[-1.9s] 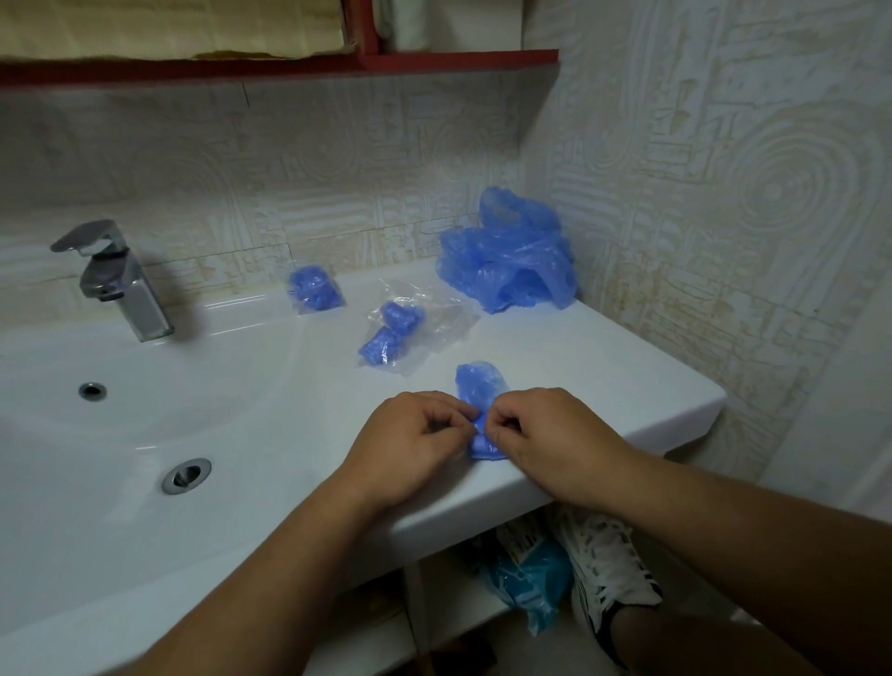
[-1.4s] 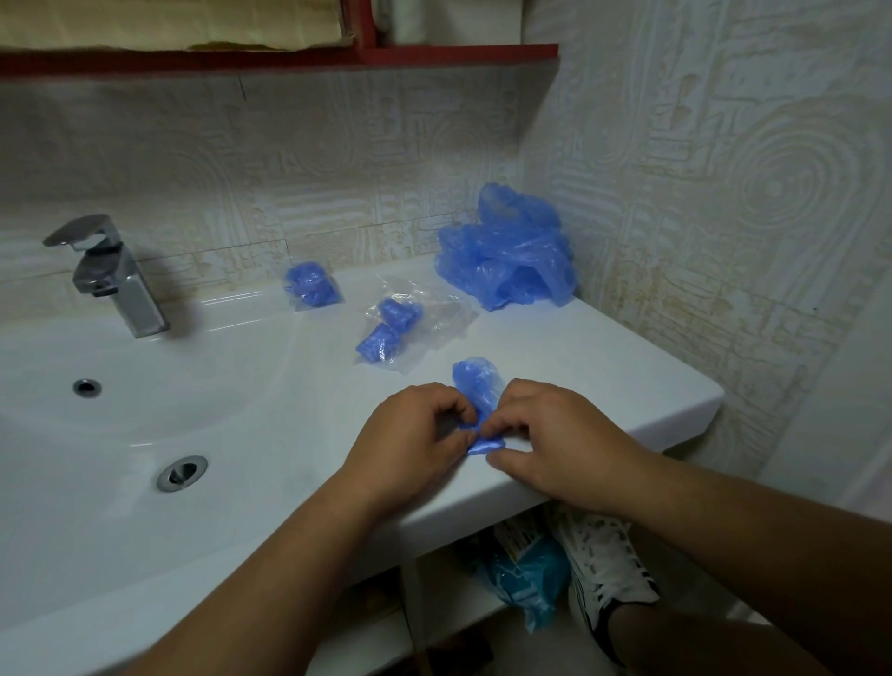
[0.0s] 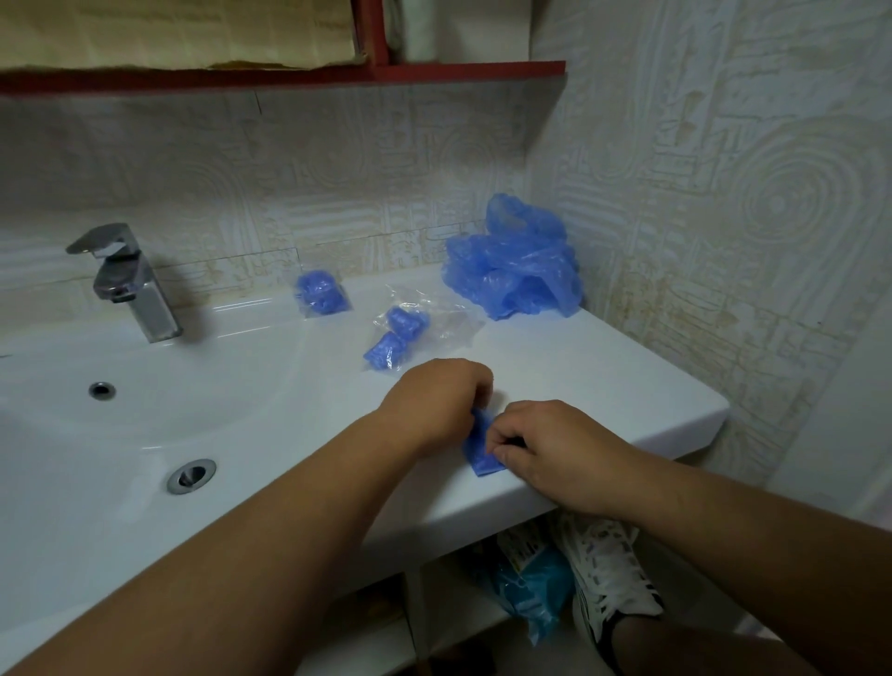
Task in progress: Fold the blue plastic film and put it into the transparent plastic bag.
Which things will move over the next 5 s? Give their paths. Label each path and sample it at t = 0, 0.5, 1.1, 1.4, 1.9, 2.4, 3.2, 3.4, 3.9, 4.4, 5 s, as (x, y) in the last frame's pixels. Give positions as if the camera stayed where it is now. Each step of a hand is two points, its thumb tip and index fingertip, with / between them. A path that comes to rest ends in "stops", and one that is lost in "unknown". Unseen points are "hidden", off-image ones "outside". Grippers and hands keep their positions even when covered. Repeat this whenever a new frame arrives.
blue plastic film, partly folded: (481, 446) (478, 430) (479, 428) (483, 441) (481, 436) (490, 447) (492, 446) (489, 448) (467, 439) (515, 392) (505, 393)
transparent bag with blue film rolls: (399, 339) (399, 339) (399, 339) (399, 339) (399, 339) (399, 339) (399, 339) (399, 339) (412, 329) (445, 379) (476, 381)
left hand: (463, 415)/(478, 409) (473, 429)/(478, 430) (468, 427)/(478, 422) (467, 436)/(482, 454) (472, 434)/(476, 433) (482, 431)/(476, 452) (483, 434)/(466, 456) (485, 434)/(456, 443) (435, 368)/(416, 320) (440, 438)/(409, 366) (464, 381)/(464, 402)
right hand: (492, 444)/(491, 461) (488, 438)/(487, 445) (483, 458)/(466, 444) (486, 451)/(479, 459) (482, 457)/(476, 444) (492, 433)/(498, 436) (492, 425)/(493, 437) (488, 425)/(482, 422) (490, 436)/(472, 426) (514, 382)/(513, 389) (497, 389)/(518, 381)

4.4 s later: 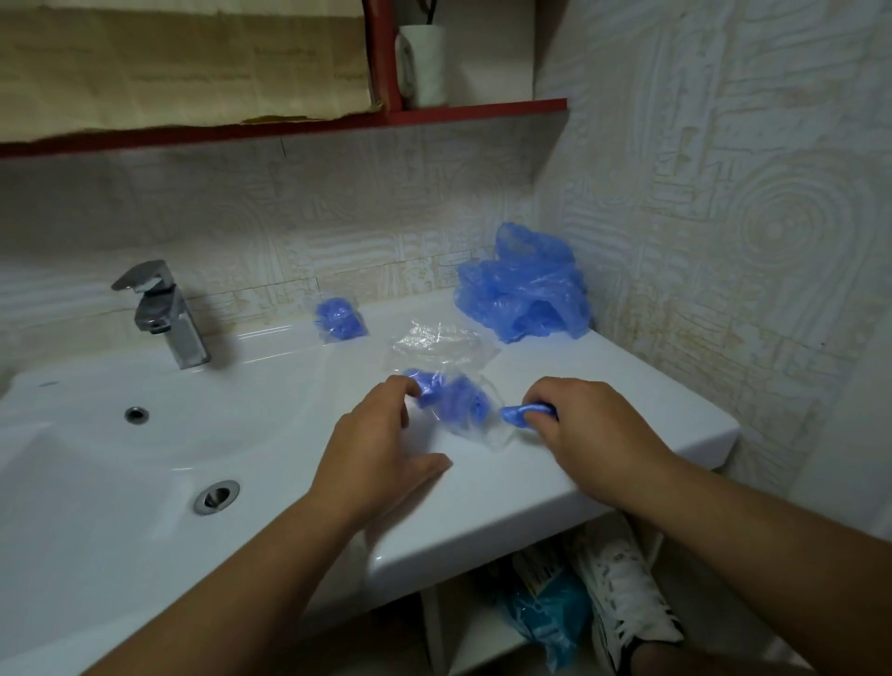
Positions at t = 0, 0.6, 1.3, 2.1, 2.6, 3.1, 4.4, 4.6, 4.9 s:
blue plastic film, partly folded: (524, 414) (515, 416) (499, 423) (495, 395) (506, 421) (527, 434) (452, 406) (441, 408) (456, 392)
transparent bag with blue film rolls: (457, 403) (486, 405) (486, 433) (496, 435) (503, 471) (519, 459) (457, 441) (447, 442) (465, 436)
left hand: (453, 459)/(423, 390) (475, 404)/(475, 425) (505, 398)/(502, 391) (471, 365)/(484, 360) (454, 364)/(471, 376) (484, 384)/(497, 385) (396, 362)/(411, 369) (383, 366)/(397, 375) (427, 366)/(417, 371)
right hand: (523, 405)/(523, 412) (507, 412)/(527, 404) (492, 411)/(477, 365) (524, 361)/(530, 315) (534, 400)/(536, 397) (515, 391)/(514, 386) (556, 388)/(555, 404) (545, 408)/(542, 401) (483, 420)/(477, 429)

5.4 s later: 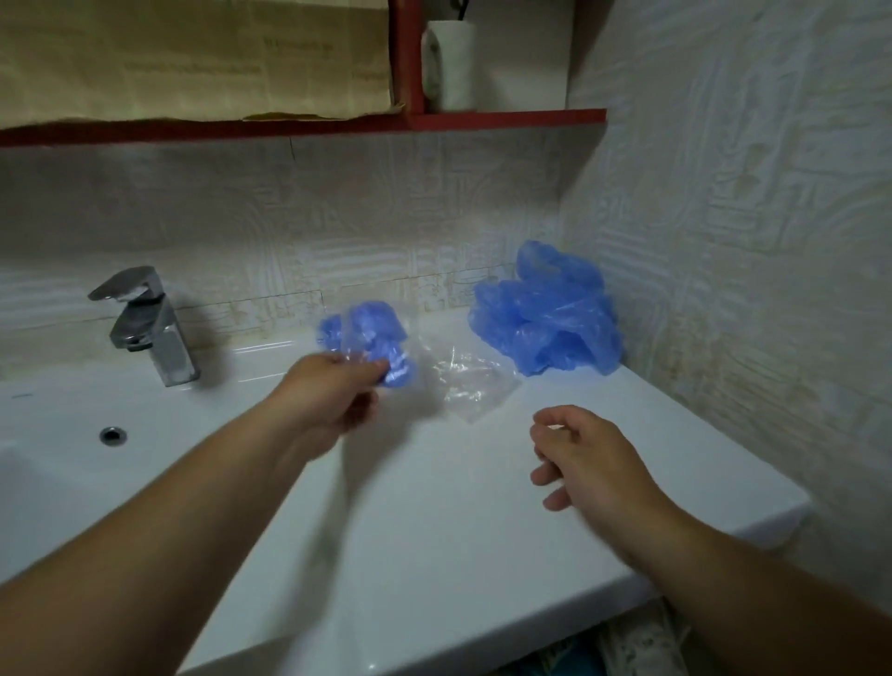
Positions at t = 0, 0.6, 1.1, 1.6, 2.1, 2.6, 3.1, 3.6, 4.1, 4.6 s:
blue plastic film: hidden (569, 324) (571, 367) (594, 495) (534, 490) (534, 527) (521, 519) (539, 453) (525, 532) (508, 495)
left hand: (389, 364)/(383, 364) (553, 361)/(576, 335) (524, 527)/(579, 440) (502, 423)/(455, 389) (451, 434)/(439, 421) (457, 413)/(492, 433) (446, 311)/(470, 342) (427, 496)/(429, 485) (431, 585)/(453, 563) (396, 490)/(388, 439)
right hand: (536, 421)/(529, 413) (565, 431)/(555, 423) (659, 377)/(589, 394) (678, 535)/(603, 453) (640, 544)/(659, 529) (567, 515)/(554, 428) (579, 469)/(630, 514) (612, 462)/(606, 428) (595, 545)/(610, 551) (578, 475)/(591, 497)

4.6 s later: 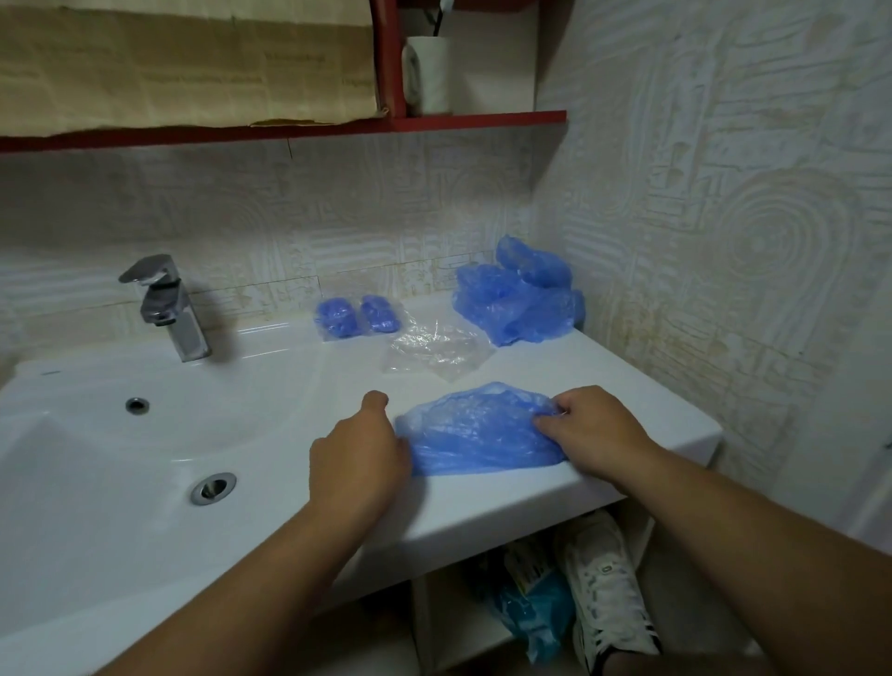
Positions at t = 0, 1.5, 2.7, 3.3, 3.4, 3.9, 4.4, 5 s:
blue plastic film: (479, 431) (482, 448) (503, 441) (471, 429) (473, 428) (481, 430) (475, 433) (482, 425)
left hand: (389, 428)/(382, 390) (478, 457)/(458, 411) (480, 485)/(473, 449) (397, 409)/(383, 394) (412, 394)/(392, 362) (500, 469)/(484, 411) (489, 471)/(452, 410) (455, 467)/(429, 412)
right hand: (536, 413)/(547, 431) (484, 442)/(483, 400) (544, 452)/(528, 430) (541, 397)/(535, 400) (541, 397)/(534, 402) (540, 380)/(539, 359) (490, 459)/(489, 413) (424, 463)/(423, 417)

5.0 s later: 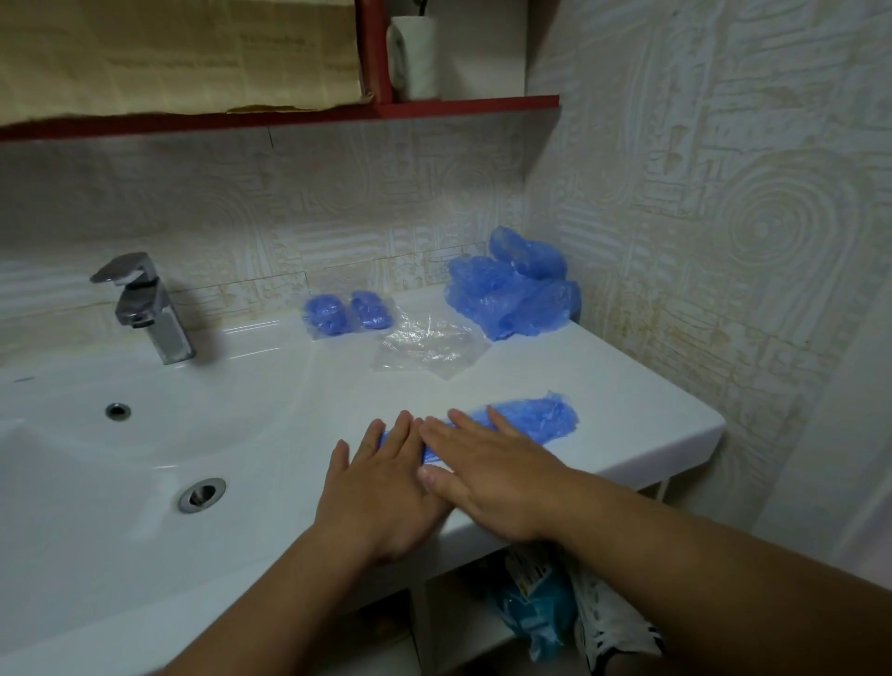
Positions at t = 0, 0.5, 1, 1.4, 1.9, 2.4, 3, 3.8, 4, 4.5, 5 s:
blue plastic film: (481, 424) (457, 436) (497, 450) (479, 448) (463, 445) (494, 443) (483, 447) (483, 448) (489, 433) (479, 452) (477, 444)
left hand: (453, 469)/(425, 411) (444, 453)/(381, 421) (483, 463)/(479, 457) (427, 431)/(427, 447) (400, 428)/(404, 419) (494, 490)/(504, 437) (477, 529)/(476, 433) (475, 474)/(477, 470) (469, 460)/(473, 468) (470, 465)/(487, 450) (479, 486)/(478, 462)
right hand: (421, 466)/(418, 417) (503, 447)/(505, 398) (516, 469)/(496, 415) (531, 426)/(522, 427) (523, 418)/(519, 416) (525, 414)/(519, 406) (487, 492)/(469, 429) (492, 472)/(470, 424) (517, 419)/(528, 441) (514, 477)/(502, 468) (474, 505)/(482, 510)

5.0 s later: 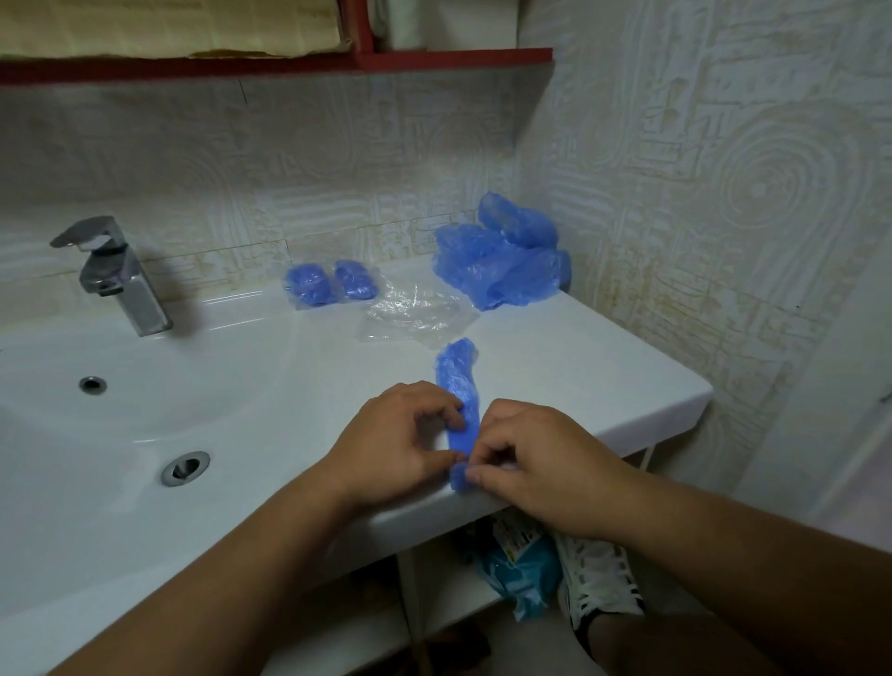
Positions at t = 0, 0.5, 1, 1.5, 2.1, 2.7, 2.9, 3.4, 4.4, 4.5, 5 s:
blue plastic film: (461, 413) (459, 405) (461, 405) (459, 396) (460, 392) (461, 402) (461, 401) (461, 408) (464, 424) (464, 420) (460, 417)
left hand: (464, 454)/(464, 430) (466, 454)/(462, 432) (457, 448)/(461, 433) (457, 422)/(460, 436) (460, 431)/(460, 439) (451, 436)/(462, 428) (450, 434)/(460, 427) (460, 431)/(471, 433) (473, 485)/(474, 456) (471, 469)/(472, 453) (447, 432)/(454, 433)
right hand: (458, 473)/(466, 478) (462, 460)/(479, 455) (466, 467)/(460, 454) (468, 432)/(474, 443) (464, 443)/(456, 429) (467, 431)/(470, 434) (466, 427)/(469, 432) (471, 440)/(462, 444) (478, 480)/(469, 456) (475, 464)/(470, 457) (465, 433)/(470, 427)

